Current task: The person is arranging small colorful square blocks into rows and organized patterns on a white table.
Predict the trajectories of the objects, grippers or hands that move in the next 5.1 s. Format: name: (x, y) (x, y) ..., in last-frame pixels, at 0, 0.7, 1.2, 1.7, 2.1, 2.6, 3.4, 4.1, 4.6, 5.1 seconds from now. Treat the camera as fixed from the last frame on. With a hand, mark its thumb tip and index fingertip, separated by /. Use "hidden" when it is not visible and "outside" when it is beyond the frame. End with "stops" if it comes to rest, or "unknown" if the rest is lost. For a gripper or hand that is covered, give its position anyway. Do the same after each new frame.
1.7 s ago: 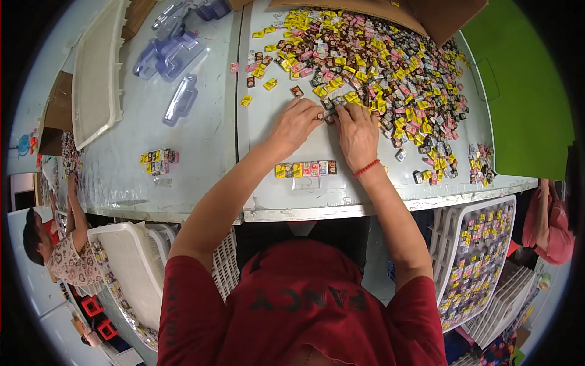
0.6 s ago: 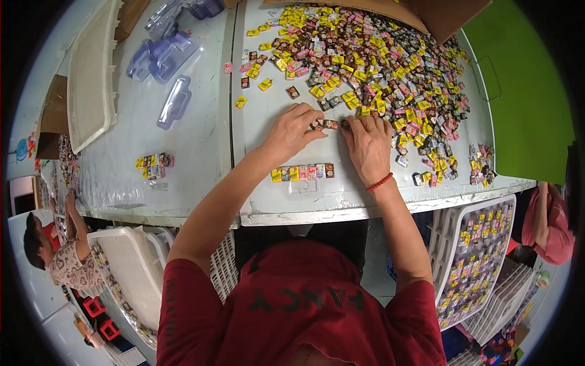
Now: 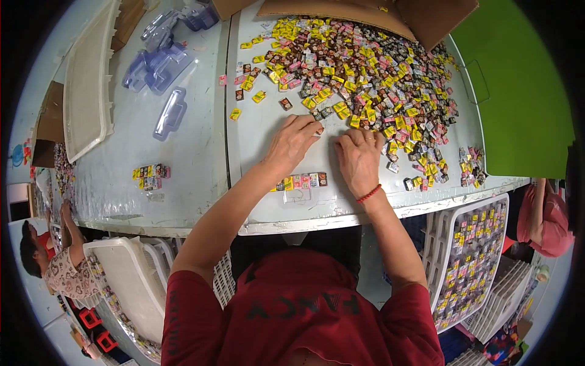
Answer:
brown square block: (319, 132) (295, 135) stops
yellow square block: (235, 114) (235, 114) (235, 114) (235, 114) (235, 114) (245, 122) (253, 120) (254, 132) (288, 211) (290, 208)
pink square block: (239, 81) (239, 81) (239, 81) (242, 102) (244, 121) (249, 121) (254, 119) hidden hidden hidden
short row of dark blocks: hidden hidden (291, 142) (291, 142) (291, 142) (291, 142) (289, 142) (336, 148) (305, 190) (308, 187)
yellow square block: (259, 96) (259, 96) (259, 96) (270, 99) (283, 105) (302, 136) hidden hidden hidden hidden
left hand: (312, 139)/(317, 125) (296, 140)/(294, 134) (248, 125)/(247, 115) (246, 82)/(250, 75) (244, 121)/(244, 115) (254, 125)/(254, 112) (260, 129)/(261, 109) (269, 129)/(267, 117) (296, 200)/(296, 192) (297, 196)/(293, 193)
right hand: (340, 142)/(339, 138) (341, 105)/(342, 99) (280, 102)/(284, 93) (277, 102)/(277, 93) (289, 108)/(290, 97) (308, 139)/(310, 127) (292, 147)/(283, 133) (335, 161)/(333, 145) (309, 195)/(311, 188) (311, 194)/(311, 189)

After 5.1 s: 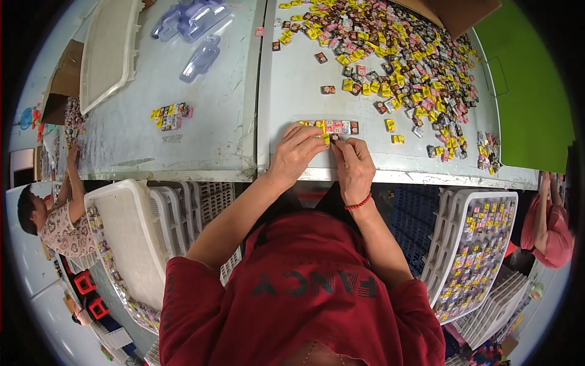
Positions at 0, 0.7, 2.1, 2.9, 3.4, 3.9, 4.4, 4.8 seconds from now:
clear plastic tray filled with blocks: (328, 129) (328, 129) (208, 97) (169, 113) stops
clear plastic blister tray: (200, 59) (200, 59) (200, 59) (200, 59) (204, 53) (198, 56) (200, 55) (304, 121)
left hand: (322, 148)/(320, 143) (320, 159)/(324, 144) (189, 92)/(187, 84) (177, 80)/(174, 78) (210, 64)/(213, 63) (206, 61)/(204, 59) (198, 52)/(195, 57) (300, 146)/(304, 139)
right hand: (337, 147)/(338, 141) (340, 154)/(340, 144) (250, 98)/(253, 94) (223, 113)/(232, 99) (264, 132)/(263, 123) (257, 136)/(258, 127) (305, 110)/(308, 96) (343, 85)/(349, 69)

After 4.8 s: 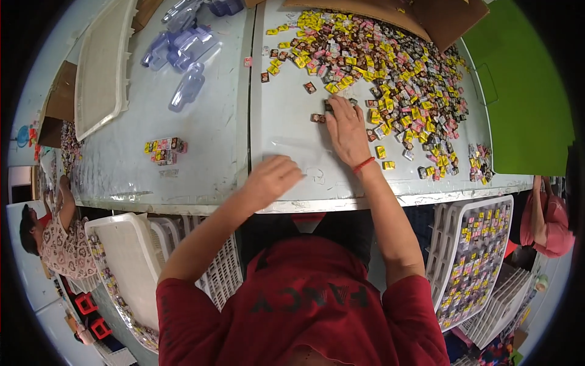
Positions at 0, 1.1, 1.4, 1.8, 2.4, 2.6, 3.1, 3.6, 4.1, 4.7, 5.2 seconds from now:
clear plastic blister tray: (297, 154) (326, 159) stops
brown square block: (317, 118) (321, 127) (322, 128) hidden hidden hidden hidden hidden hidden (308, 153) (308, 152)
row of yellow and brown blocks: hidden (340, 130) (341, 130) (340, 130) (313, 156) (315, 158) (316, 157) (324, 158) (325, 156) stops
left hand: (294, 178)/(298, 171) (321, 140)/(323, 121) (324, 142)/(330, 123) (329, 138)/(334, 124) (307, 161)/(308, 150) (300, 163)/(301, 151) (307, 162)/(305, 152) (311, 177)/(316, 156) (310, 185)/(315, 153) (305, 161)/(307, 154) (304, 162)/(306, 153)
right hand: (333, 115)/(339, 97) (352, 139)/(353, 121) (350, 139)/(352, 122) (351, 137)/(352, 123) (322, 162)/(323, 147) (334, 164)/(335, 148) (331, 167)/(331, 151) (338, 166)/(340, 155) (335, 172)/(341, 155) stops

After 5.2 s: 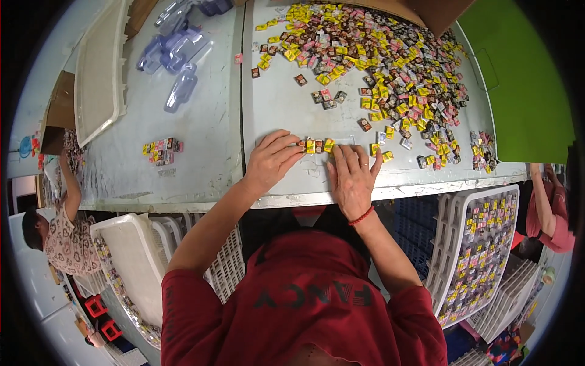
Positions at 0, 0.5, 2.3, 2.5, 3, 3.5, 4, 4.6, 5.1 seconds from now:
pink square block: (325, 94) (323, 91) (336, 134) (338, 134) (353, 131) (368, 128) (350, 131) stops
grey-white square block: hidden hidden hidden hidden hidden (343, 124) (337, 141) stops
left hand: (298, 154)/(298, 146) (322, 96)/(320, 88) (325, 152)/(328, 144) (325, 151)/(326, 144) (324, 150)/(325, 138) (338, 149)/(346, 131) (334, 149)/(339, 137) (334, 144)/(333, 134) (336, 145)/(334, 132)
right hand: (332, 165)/(336, 147) (323, 167)/(328, 152) (345, 146)/(348, 137) (347, 145)/(348, 137) (336, 133)/(335, 121) (367, 132)/(371, 121) (350, 134)/(356, 129) stops

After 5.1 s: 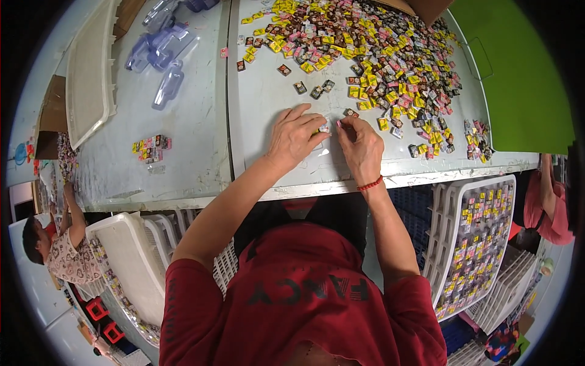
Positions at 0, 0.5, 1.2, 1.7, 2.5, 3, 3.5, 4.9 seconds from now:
pink square block: (339, 124) (337, 124) hidden hidden (325, 132) stops
left hand: (324, 136)/(322, 122) (322, 133)/(321, 123) (313, 137)/(314, 129) (308, 139)/(313, 130) (369, 130)/(373, 122) (350, 153)/(360, 140) (361, 154)/(365, 144) (360, 141)/(362, 133)
right hand: (340, 127)/(346, 120) (338, 127)/(343, 120) (327, 133)/(329, 129) (319, 151)/(321, 136) (384, 143)/(386, 136) (392, 143)/(394, 140) (393, 132)/(398, 123) (379, 148)/(382, 135)

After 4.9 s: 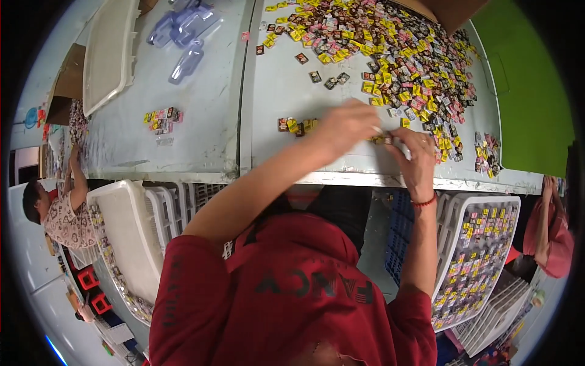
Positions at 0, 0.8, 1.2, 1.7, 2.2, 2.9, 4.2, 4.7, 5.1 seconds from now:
group of yellow, white and brown blocks: (379, 138) (322, 138) stops
left hand: (370, 136)/(374, 128) (306, 147)/(312, 137) (306, 148)/(310, 140) (296, 123)/(295, 112) (292, 133)/(294, 124) (296, 130)/(292, 125) (303, 129)/(301, 110) (328, 130)/(337, 116) (329, 130)/(337, 113)
right hand: (389, 147)/(393, 134) (325, 145)/(324, 136) (323, 145)/(323, 135) (347, 140)/(346, 129) (345, 139)/(344, 131) (342, 141)/(339, 131) (348, 140)/(348, 122) (348, 129)/(347, 117) (341, 146)/(341, 128)

